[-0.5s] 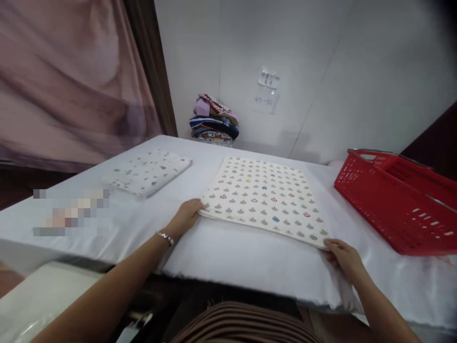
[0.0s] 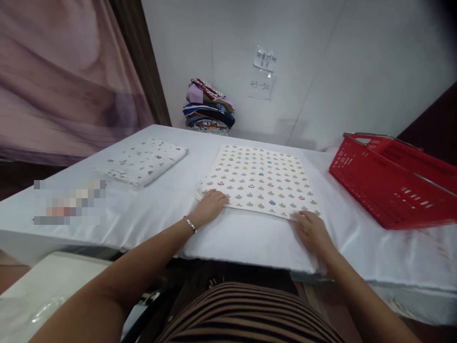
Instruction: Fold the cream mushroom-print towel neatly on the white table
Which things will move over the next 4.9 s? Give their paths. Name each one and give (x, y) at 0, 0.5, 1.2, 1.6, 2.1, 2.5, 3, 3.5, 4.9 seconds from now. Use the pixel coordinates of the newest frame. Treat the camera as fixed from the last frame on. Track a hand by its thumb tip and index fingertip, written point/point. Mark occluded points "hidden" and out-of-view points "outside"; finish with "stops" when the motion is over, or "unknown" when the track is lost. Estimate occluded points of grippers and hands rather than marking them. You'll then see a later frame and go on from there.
left hand: (223, 204)/(228, 203) (242, 203)/(245, 205) (253, 213)/(252, 208) (254, 206)/(254, 209) (251, 206)/(251, 209) (249, 206)/(248, 212) (250, 209)/(251, 209) (249, 210)/(252, 210) (246, 209)/(252, 209)
right hand: (299, 225)/(295, 216) (286, 214)/(276, 208) (274, 216)/(270, 212) (276, 212)/(270, 211) (276, 210)/(271, 211) (275, 212)/(270, 214) (319, 212)/(313, 210) (317, 219)/(322, 226) (316, 222)/(322, 228)

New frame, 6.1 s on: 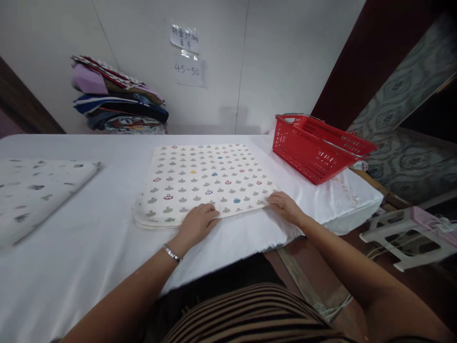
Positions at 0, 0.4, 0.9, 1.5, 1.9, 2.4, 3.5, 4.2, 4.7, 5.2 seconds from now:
left hand: (219, 218)/(219, 218) (218, 215)/(220, 215) (216, 216)/(218, 221) (217, 218)/(219, 221) (216, 216)/(218, 220) (218, 219)/(218, 222) (216, 213)/(218, 215) (227, 215)/(227, 213) stops
right hand: (271, 204)/(267, 203) (253, 209)/(249, 209) (251, 209)/(247, 210) (251, 207)/(247, 208) (250, 207)/(247, 208) (251, 211)/(248, 212) (249, 208)/(247, 211) (250, 206)/(247, 207) (252, 206)/(248, 210) (253, 210)/(248, 211)

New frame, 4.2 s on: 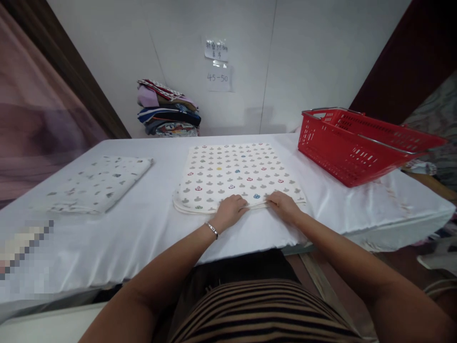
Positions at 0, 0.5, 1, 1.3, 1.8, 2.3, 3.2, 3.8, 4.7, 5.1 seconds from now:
right hand: (269, 202)/(266, 203) (272, 202)/(267, 205) (272, 206)/(267, 207) (268, 206)/(267, 206) (271, 204)/(269, 207) (270, 206)/(267, 206) (270, 200)/(268, 204) (268, 203)/(266, 204) (280, 200)/(274, 197) (281, 202)/(275, 200)

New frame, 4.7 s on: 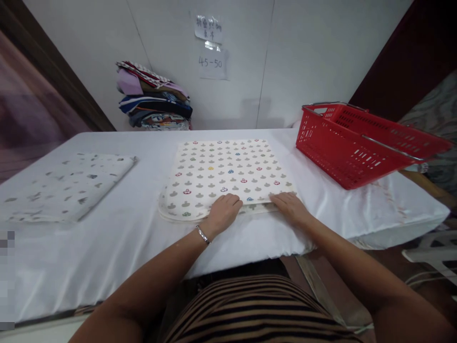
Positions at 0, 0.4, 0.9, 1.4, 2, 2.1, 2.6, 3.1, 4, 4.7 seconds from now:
right hand: (276, 205)/(269, 201) (277, 207)/(271, 204) (280, 208)/(275, 208) (282, 208)/(275, 206) (281, 207)/(276, 204) (281, 208)/(275, 205) (280, 207)/(275, 203) (276, 204)/(271, 202) (275, 207)/(273, 207) (276, 210)/(271, 207)

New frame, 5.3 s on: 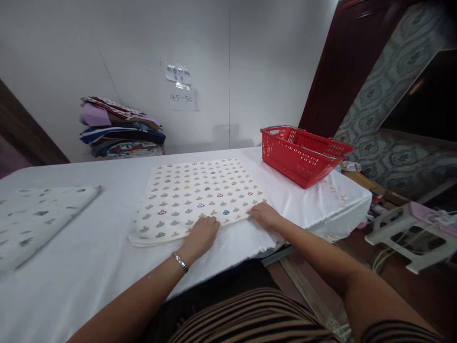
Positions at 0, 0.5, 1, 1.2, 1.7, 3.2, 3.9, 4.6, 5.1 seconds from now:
left hand: (211, 229)/(215, 231) (210, 230)/(216, 229) (210, 231)/(218, 229) (211, 232)/(218, 229) (215, 232)/(222, 231) (203, 236)/(208, 232) (198, 236)/(201, 232) (143, 238)/(143, 233) (144, 234)/(132, 230)
right hand: (253, 216)/(247, 215) (276, 205)/(273, 208) (265, 204)/(271, 209) (267, 203)/(271, 208) (274, 206)/(274, 206) (227, 241)/(221, 224) (213, 245)/(208, 229) (204, 248)/(199, 231) (179, 232)/(177, 231)

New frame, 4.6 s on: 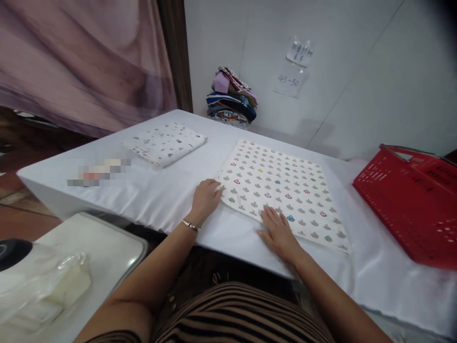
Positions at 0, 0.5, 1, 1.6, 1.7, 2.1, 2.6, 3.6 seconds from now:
left hand: (222, 190)/(222, 186) (222, 187)/(216, 178) (216, 186)/(216, 178) (216, 186)/(216, 179) (216, 186)/(216, 179) (221, 183)/(215, 177) (214, 190)/(217, 179) (214, 191)/(212, 183)
right hand: (259, 230)/(259, 212) (245, 202)/(242, 199) (243, 199)/(241, 192) (237, 199)/(236, 189) (236, 199)/(236, 190) (234, 198)/(232, 189) (222, 199)/(222, 193) (224, 193)/(221, 195)

